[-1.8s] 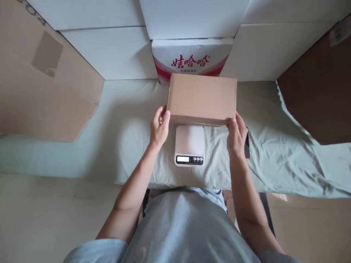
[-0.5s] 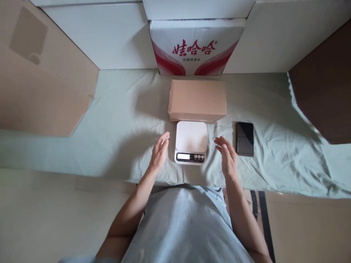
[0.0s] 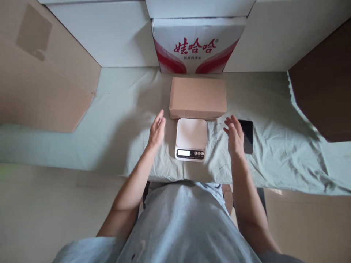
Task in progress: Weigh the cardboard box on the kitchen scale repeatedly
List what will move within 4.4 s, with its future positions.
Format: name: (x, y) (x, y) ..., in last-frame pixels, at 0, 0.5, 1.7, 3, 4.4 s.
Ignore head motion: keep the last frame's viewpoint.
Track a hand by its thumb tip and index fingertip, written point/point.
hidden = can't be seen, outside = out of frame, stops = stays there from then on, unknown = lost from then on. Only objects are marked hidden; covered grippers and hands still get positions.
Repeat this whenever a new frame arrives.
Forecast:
small plain brown cardboard box: (198, 98) (198, 98) (205, 95) (199, 125) (200, 123)
left hand: (165, 117)/(164, 111) (167, 104)/(166, 98) (164, 108)/(164, 98) (148, 137)/(149, 126) (167, 138)/(165, 127)
right hand: (230, 125)/(230, 116) (227, 110)/(228, 103) (244, 120)/(240, 104) (255, 146)/(250, 132) (237, 146)/(234, 133)

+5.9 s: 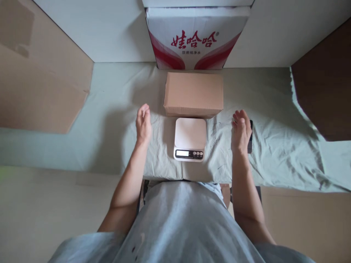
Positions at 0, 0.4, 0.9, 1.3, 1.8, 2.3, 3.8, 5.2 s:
small plain brown cardboard box: (194, 94) (194, 94) (194, 94) (194, 94) (196, 91) (199, 116) (197, 125) (195, 94)
left hand: (148, 109)/(148, 105) (150, 117)/(150, 113) (156, 113)/(156, 108) (164, 103)/(161, 97) (167, 100)/(166, 97) (161, 135)/(160, 125) (152, 140)/(150, 131) (169, 103)/(167, 101)
right hand: (242, 119)/(241, 110) (241, 125)/(239, 118) (232, 120)/(232, 113) unknown

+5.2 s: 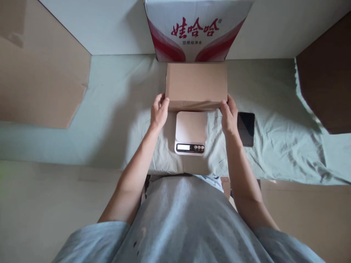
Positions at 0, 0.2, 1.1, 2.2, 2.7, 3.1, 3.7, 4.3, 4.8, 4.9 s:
small plain brown cardboard box: (196, 86) (196, 87) (196, 87) (196, 87) (196, 87) (203, 75) (201, 119) stops
left hand: (170, 95)/(168, 94) (166, 96)/(165, 95) (143, 138)/(141, 140) (153, 120)/(155, 117) (168, 97)/(167, 94) (166, 95)/(166, 89) (166, 137)/(164, 127) (151, 133)/(152, 124) stops
right hand: (222, 102)/(222, 91) (226, 102)/(224, 92) (249, 133)/(246, 147) (239, 121)/(234, 121) (223, 105)/(223, 95) (234, 107)/(239, 90) (232, 150)/(236, 135) (255, 147)/(249, 135) (254, 147)/(247, 135) (251, 146)/(246, 135)

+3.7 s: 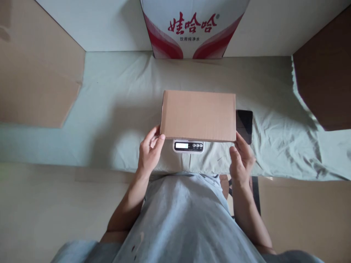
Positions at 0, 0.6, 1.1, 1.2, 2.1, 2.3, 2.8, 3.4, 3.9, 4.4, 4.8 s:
small plain brown cardboard box: (199, 116) (197, 116) (197, 116) (197, 116) (204, 102) (205, 83) (196, 81) (195, 84) stops
left hand: (164, 135)/(162, 125) (148, 131)/(149, 123) (149, 132)/(150, 124) (150, 132)/(150, 124) (165, 122)/(161, 112) (166, 104)/(162, 95) (167, 90)/(165, 86) (159, 109)/(157, 105) (164, 122)/(161, 118) (162, 106)/(159, 100) (170, 88)/(169, 86)
right hand: (231, 147)/(235, 133) (254, 144)/(248, 133) (253, 144)/(246, 132) (250, 143)/(245, 132) (235, 133)/(240, 115) (235, 117)/(238, 99) (222, 100)/(223, 88) (234, 114)/(232, 107) (231, 119)/(229, 114) (234, 109)/(231, 103) (224, 97)/(218, 91)

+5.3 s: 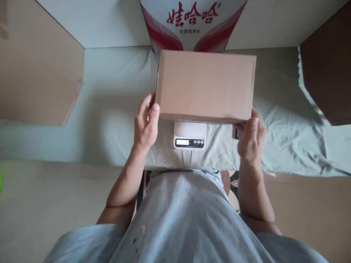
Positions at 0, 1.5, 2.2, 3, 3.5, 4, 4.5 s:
small plain brown cardboard box: (206, 87) (198, 110) (198, 110) (204, 71) (199, 78) stops
left hand: (157, 106)/(157, 94) (143, 130)/(145, 120) (155, 127)/(156, 118) (160, 90)/(162, 83) (164, 88)/(167, 87) (156, 106)/(157, 103) (153, 133)/(153, 132)
right hand: (255, 117)/(243, 101) (259, 134)/(246, 124) (241, 132)/(237, 122) (237, 98)/(235, 87) (227, 94)/(224, 87) (237, 111)/(234, 106) (234, 136)/(229, 130)

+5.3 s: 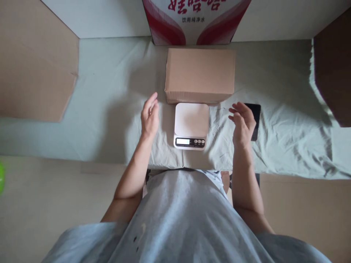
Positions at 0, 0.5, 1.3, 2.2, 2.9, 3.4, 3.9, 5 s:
small plain brown cardboard box: (200, 75) (206, 64) (202, 108) (201, 109) (201, 110) (210, 64) (200, 76) (200, 76)
left hand: (158, 104)/(158, 96) (163, 85)/(164, 77) (163, 130)/(160, 118) (150, 129)/(147, 119) (160, 134)/(158, 122) (167, 88)/(162, 78) (170, 90)/(166, 84) (153, 127)/(153, 121)
right hand: (235, 113)/(237, 104) (238, 97)/(240, 80) (231, 144)/(239, 128) (252, 143)/(250, 131) (240, 139)/(240, 124) (247, 98)/(247, 81) (230, 95)/(229, 84) (237, 128)/(232, 125)

